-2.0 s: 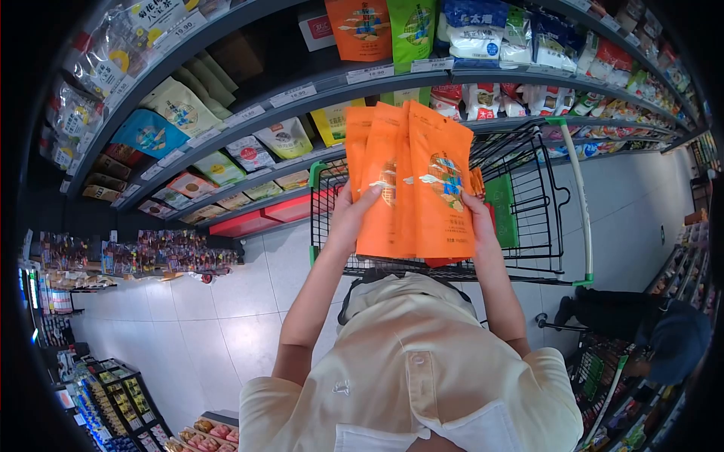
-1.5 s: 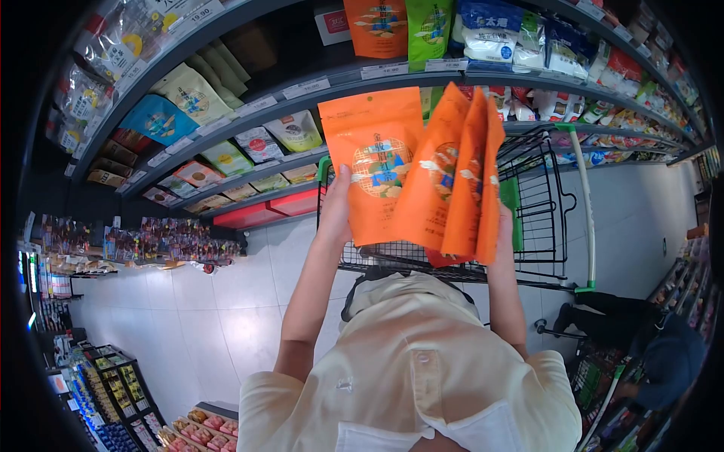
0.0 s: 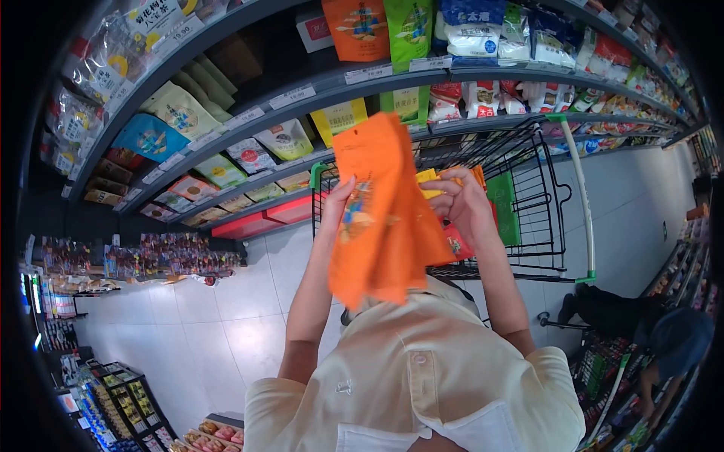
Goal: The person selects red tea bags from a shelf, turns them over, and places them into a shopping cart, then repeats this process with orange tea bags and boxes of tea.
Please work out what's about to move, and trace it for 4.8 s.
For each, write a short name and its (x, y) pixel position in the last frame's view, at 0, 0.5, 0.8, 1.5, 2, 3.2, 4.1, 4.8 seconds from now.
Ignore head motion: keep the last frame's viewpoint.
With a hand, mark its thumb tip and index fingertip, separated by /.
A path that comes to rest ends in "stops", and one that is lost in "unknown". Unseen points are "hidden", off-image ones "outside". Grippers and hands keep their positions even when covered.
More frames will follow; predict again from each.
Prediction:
bunch of orange tea pouches: (382, 210) (378, 230) (382, 208) (409, 183) (405, 196) (395, 185) (394, 190) (407, 173)
left hand: (352, 174)/(369, 169) (364, 184)/(397, 177) (355, 187)/(382, 183) (359, 244)/(359, 205) (356, 227)/(344, 207) (360, 220)/(328, 191) (369, 228)/(329, 199) (373, 239)/(341, 205)
right hand: (459, 189)/(439, 174) (411, 160)/(391, 149) (426, 150)/(419, 140) (460, 147)/(453, 148) (452, 172)/(440, 166) (471, 186)/(451, 177) (456, 190)/(445, 180) (472, 181)/(456, 170)

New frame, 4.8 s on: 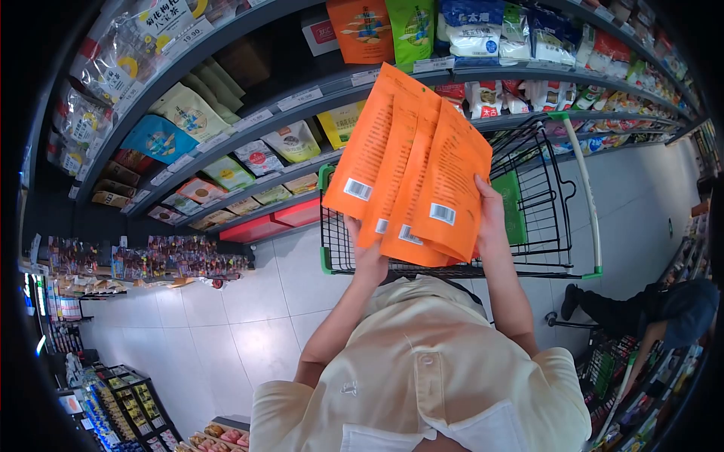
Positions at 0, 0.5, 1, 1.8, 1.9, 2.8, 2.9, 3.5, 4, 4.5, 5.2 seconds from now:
bunch of orange tea pouches: (414, 169) (418, 184) (417, 174) (405, 198) (401, 202) (420, 190) (423, 181) (436, 209) (426, 221) (415, 223) (378, 210)
left hand: (382, 234)/(350, 202) (341, 215)/(370, 196) (342, 209)/(368, 190) (314, 203)/(357, 189) (335, 199)/(356, 188) (392, 165)/(390, 159) (396, 166)/(396, 163) (419, 239)/(428, 225) (413, 253)/(403, 232) (413, 250)/(402, 233) (385, 239)/(373, 226)
right hand: (477, 177)/(462, 167) (471, 181)/(455, 171) (478, 178)/(459, 169) (439, 192)/(434, 178) (435, 197)/(430, 181) (432, 179)/(439, 160) (436, 175)/(454, 154) (451, 220)/(447, 216) (417, 239)/(419, 236) (412, 242)/(415, 239) (377, 228)/(380, 225)

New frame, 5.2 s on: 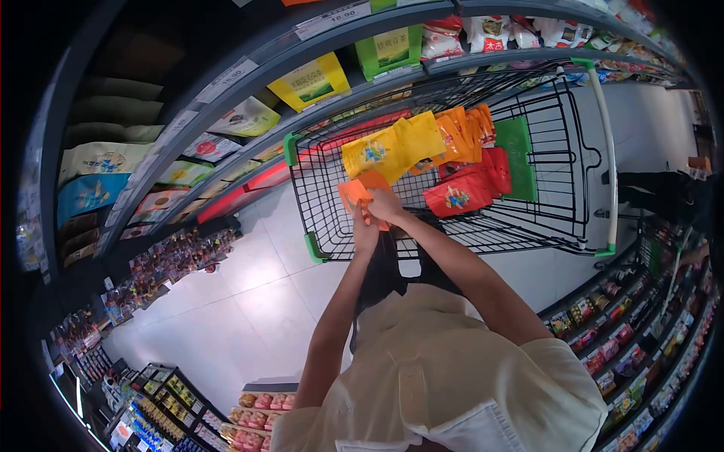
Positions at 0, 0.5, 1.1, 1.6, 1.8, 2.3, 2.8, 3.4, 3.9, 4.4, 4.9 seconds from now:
bunch of orange tea pouches: (364, 193) (341, 170) (400, 195) (463, 213) stops
single orange tea pouch: outside outside outside outside outside outside outside outside outside (372, 64) (486, 96)
left hand: (376, 216)/(360, 200) (355, 211)/(345, 194) (375, 223)/(369, 209) (392, 231)/(389, 218) (391, 241)/(389, 229) (384, 264)/(374, 254) (395, 252)/(387, 241) outside outside (280, 48)/(291, 30) (442, 134)/(377, 51)
right hand: (365, 203)/(368, 197) (352, 186)/(354, 175) (396, 209)/(403, 204) (443, 207)/(454, 199) (455, 208)/(464, 200) (507, 230)/(511, 229) (519, 221)/(521, 218) (522, 213)/(523, 211) (505, 220)/(504, 216) (489, 186)/(475, 172) (541, 213)/(533, 180)

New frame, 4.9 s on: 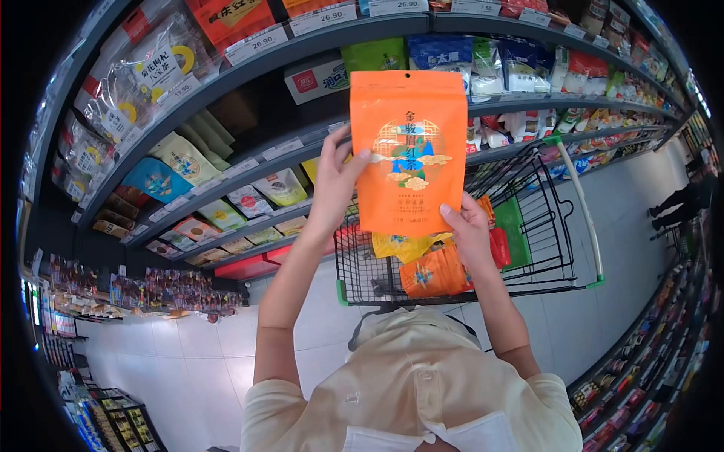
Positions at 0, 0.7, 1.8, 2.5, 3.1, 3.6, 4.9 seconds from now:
single orange tea pouch: (408, 153) (394, 169) (410, 194) (448, 238) (412, 274) stops
left hand: (370, 150)/(356, 130) (378, 200)/(385, 190) (386, 199)/(398, 191) (394, 265)/(415, 244) (400, 306)/(403, 295) (374, 218)/(374, 208) (373, 76)/(362, 68)
right hand: (444, 205)/(439, 191) (442, 220)/(456, 192) (462, 209)/(457, 194) (483, 218)/(455, 222) (414, 266)/(412, 261) (429, 272)/(431, 270) (439, 289)/(442, 287)

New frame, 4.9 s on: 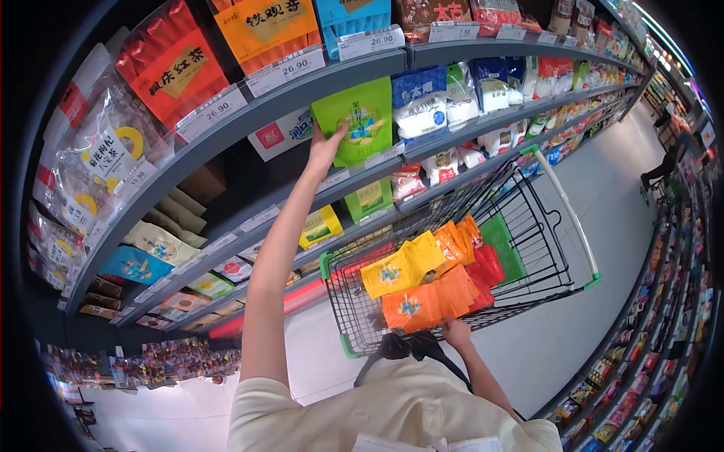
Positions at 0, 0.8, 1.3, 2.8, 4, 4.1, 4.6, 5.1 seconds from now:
clear box of red tea sachets: (173, 69) (173, 69) (173, 69) (173, 69) (173, 69) (173, 69) (168, 78) (258, 155)
left hand: (346, 126)/(331, 116) (317, 104)/(318, 97) (322, 111)/(320, 112) (363, 345)/(358, 336) (168, 113)/(141, 96) (148, 61)/(118, 45) (134, 70)/(110, 54) (126, 104)/(117, 55)
right hand: (443, 324)/(445, 321) (443, 326)/(445, 322) (442, 323)/(443, 321) (500, 300)/(502, 300) (456, 309)/(455, 305) (446, 306)/(445, 302) (429, 296)/(426, 291) (406, 251)/(399, 204)

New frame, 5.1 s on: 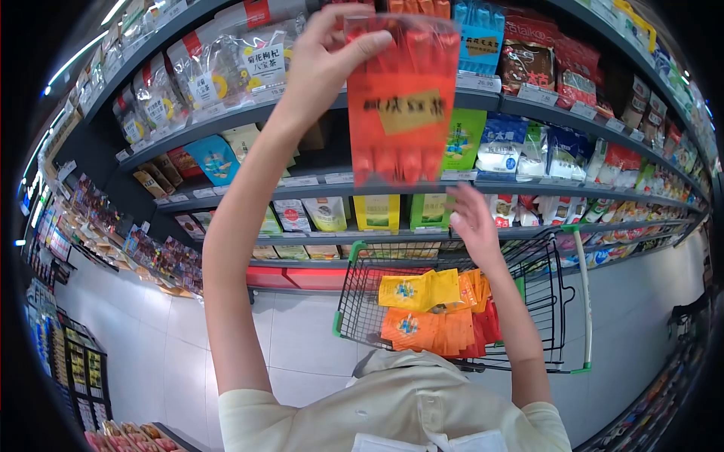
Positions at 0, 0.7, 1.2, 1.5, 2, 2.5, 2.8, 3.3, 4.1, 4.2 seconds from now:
clear box of red tea sachets: (400, 102) (446, 174) (461, 190) (456, 193) (453, 197) (484, 195) (478, 190) (480, 197) (509, 198) (502, 201)
clear box of red tea sachets: hidden (355, 30) (354, 31) (354, 34) (353, 36) (369, 104) (406, 184) (420, 198) (417, 194) (423, 198)
left hand: (380, 38)/(371, 14) (358, 41)/(346, 21) (337, 13)/outside (348, 16)/outside (345, 49)/(348, 16) (348, 51)/(320, 31) (401, 108)/(398, 107) (423, 123)/(422, 123) (397, 120)/(397, 122) (405, 123)/(405, 124)
right hand: (453, 216)/(460, 186) (480, 215)/(475, 183) (491, 230)/(486, 193) (488, 230)/(482, 194) (486, 236)/(478, 198) (526, 233)/(510, 195) (525, 227)/(509, 196) (526, 233)/(513, 200) (545, 231)/(535, 206) (537, 235)/(530, 208)

